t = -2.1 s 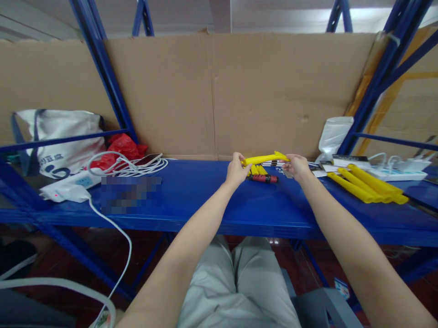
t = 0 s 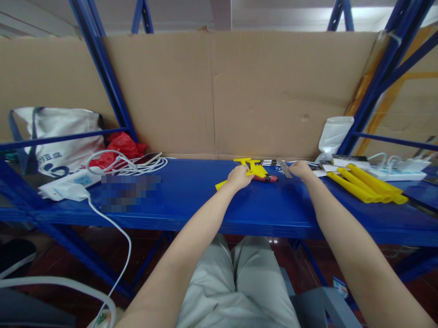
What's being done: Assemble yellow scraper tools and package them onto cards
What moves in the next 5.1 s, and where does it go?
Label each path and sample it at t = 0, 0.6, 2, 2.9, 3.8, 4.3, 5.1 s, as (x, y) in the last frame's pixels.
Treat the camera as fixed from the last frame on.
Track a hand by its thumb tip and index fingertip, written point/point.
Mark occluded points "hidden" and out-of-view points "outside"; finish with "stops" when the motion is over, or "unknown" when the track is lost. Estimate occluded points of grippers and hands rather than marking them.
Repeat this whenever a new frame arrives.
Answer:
metal scraper blade: (286, 169) (255, 166) (258, 166) (262, 170) stops
yellow blade clamp plate: hidden hidden hidden hidden hidden (266, 169) (276, 167)
left hand: (253, 175)/(250, 173) (251, 173)/(248, 170) (252, 173)/(258, 165) (255, 177)/(259, 169) stops
right hand: (284, 169)/(287, 172) (259, 169)/(262, 171) (261, 169)/(261, 172) (267, 174)/(266, 172) (266, 173)/(264, 173) (274, 173)/(271, 176) (280, 158)/(280, 160)

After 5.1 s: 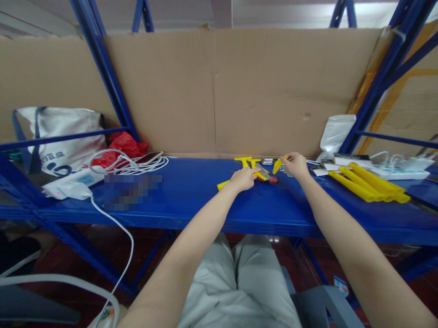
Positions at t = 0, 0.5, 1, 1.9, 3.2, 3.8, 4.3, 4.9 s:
yellow blade clamp plate: (277, 166) (277, 166) (278, 165) (277, 154) (261, 170) (261, 170) (261, 167) (261, 166)
right hand: (281, 157)/(281, 159) (279, 161)/(279, 163) (278, 165)/(277, 166) (276, 156)/(277, 157) (261, 166)/(261, 170) (260, 166)/(265, 169) (264, 163)/(265, 164) (261, 168)/(261, 170)

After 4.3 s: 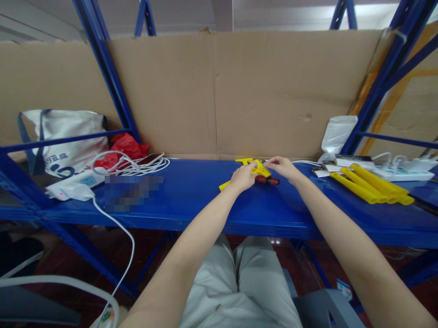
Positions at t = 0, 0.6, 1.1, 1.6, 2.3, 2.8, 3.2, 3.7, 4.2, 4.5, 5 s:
yellow blade clamp plate: (262, 169) (262, 167) (262, 168) (263, 168) (263, 169) (264, 170) (264, 171) (266, 177) (266, 178) (267, 176) (261, 169)
left hand: (256, 174)/(258, 168) (255, 173)/(257, 167) (256, 174)/(259, 166) (257, 174)/(260, 167) (257, 175)/(261, 168) (258, 175)/(262, 169) (258, 177)/(261, 171) (260, 180)/(264, 177) (260, 180)/(264, 177) (261, 179)/(264, 175) (254, 174)/(256, 168)

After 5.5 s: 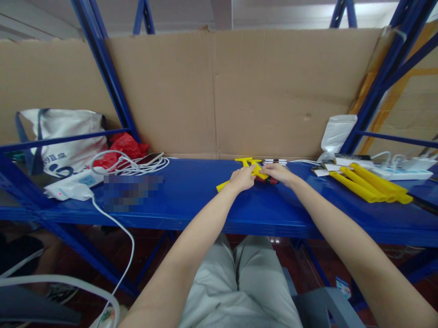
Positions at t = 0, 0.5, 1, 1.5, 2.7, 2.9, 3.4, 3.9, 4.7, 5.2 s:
yellow scraper handle: (238, 179) (238, 179) (239, 181) (239, 181) (242, 161) (237, 168) (240, 185) stops
yellow blade clamp plate: (259, 172) (260, 170) (261, 174) (261, 173) (251, 152) (242, 143) hidden hidden hidden hidden
left hand: (254, 176)/(255, 167) (251, 177)/(256, 167) (254, 181)/(259, 172) (253, 181)/(259, 171) (247, 161)/(251, 148) (244, 156)/(248, 152) (253, 172)/(253, 168) (255, 174)/(257, 172) (254, 173)/(254, 171) (254, 170)/(253, 167)
right hand: (258, 172)/(261, 175) (263, 167)/(262, 171) (287, 174)/(281, 168) (284, 173)/(278, 169) (280, 174)/(279, 175) (281, 174)/(278, 176) (275, 171)/(273, 172) (259, 169)/(263, 166) (259, 167)/(261, 165) (258, 163)/(260, 162)

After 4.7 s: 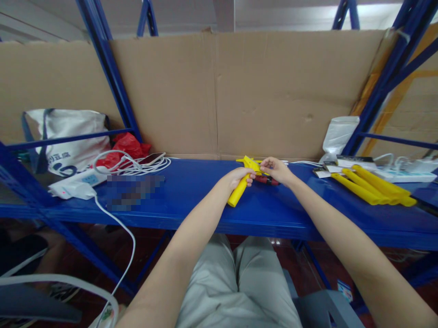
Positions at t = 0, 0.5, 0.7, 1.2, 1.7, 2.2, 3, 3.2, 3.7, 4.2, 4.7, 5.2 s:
red and black screwdriver: (267, 180) (267, 180) (267, 180) (267, 180) (267, 180) (267, 180) (264, 180) (263, 174) (278, 158) (285, 152) (283, 153) (281, 155)
left hand: (255, 174)/(255, 171) (255, 170)/(254, 168) (255, 170)/(256, 168) (256, 170)/(257, 166) (257, 170)/(259, 167) (258, 170)/(259, 167) (248, 171)/(248, 167) (247, 170)/(249, 167) (249, 171)/(252, 168) (251, 173)/(250, 171) (249, 174)/(250, 171) (247, 174)/(249, 169)
right hand: (260, 168)/(262, 166) (259, 163)/(261, 163) (261, 163)/(262, 162) (260, 162)/(261, 160) (260, 163)/(261, 161) (260, 163)/(263, 163) (269, 184)/(272, 184) (269, 176)/(273, 177) (287, 144)/(289, 147) (303, 136)/(305, 144) (299, 138)/(300, 143) (295, 145)/(295, 144)

